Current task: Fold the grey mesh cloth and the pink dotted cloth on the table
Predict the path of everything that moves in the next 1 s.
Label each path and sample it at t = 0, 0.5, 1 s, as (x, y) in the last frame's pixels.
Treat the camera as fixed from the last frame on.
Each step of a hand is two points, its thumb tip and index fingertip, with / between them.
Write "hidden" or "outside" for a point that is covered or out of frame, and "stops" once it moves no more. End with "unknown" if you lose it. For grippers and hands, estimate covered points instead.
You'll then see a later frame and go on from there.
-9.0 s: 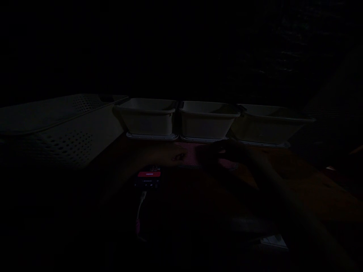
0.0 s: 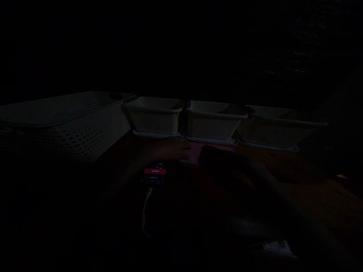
left hand: (188, 156)/(191, 151) (190, 157)/(194, 151) (193, 157)/(201, 149)

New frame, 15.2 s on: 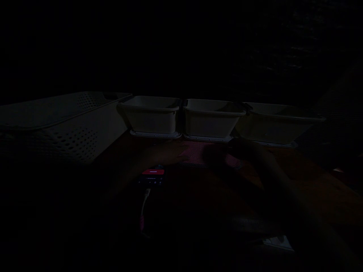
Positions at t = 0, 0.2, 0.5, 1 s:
left hand: (188, 157)/(191, 152) (187, 157)/(191, 152) (188, 156)/(196, 147) (189, 156)/(196, 147)

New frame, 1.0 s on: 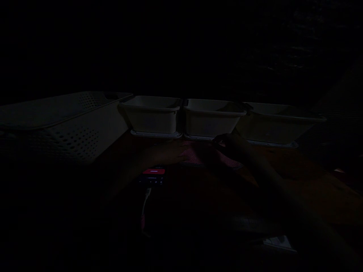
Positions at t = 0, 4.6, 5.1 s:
left hand: (189, 156)/(197, 147) (184, 149)/(189, 146) unknown

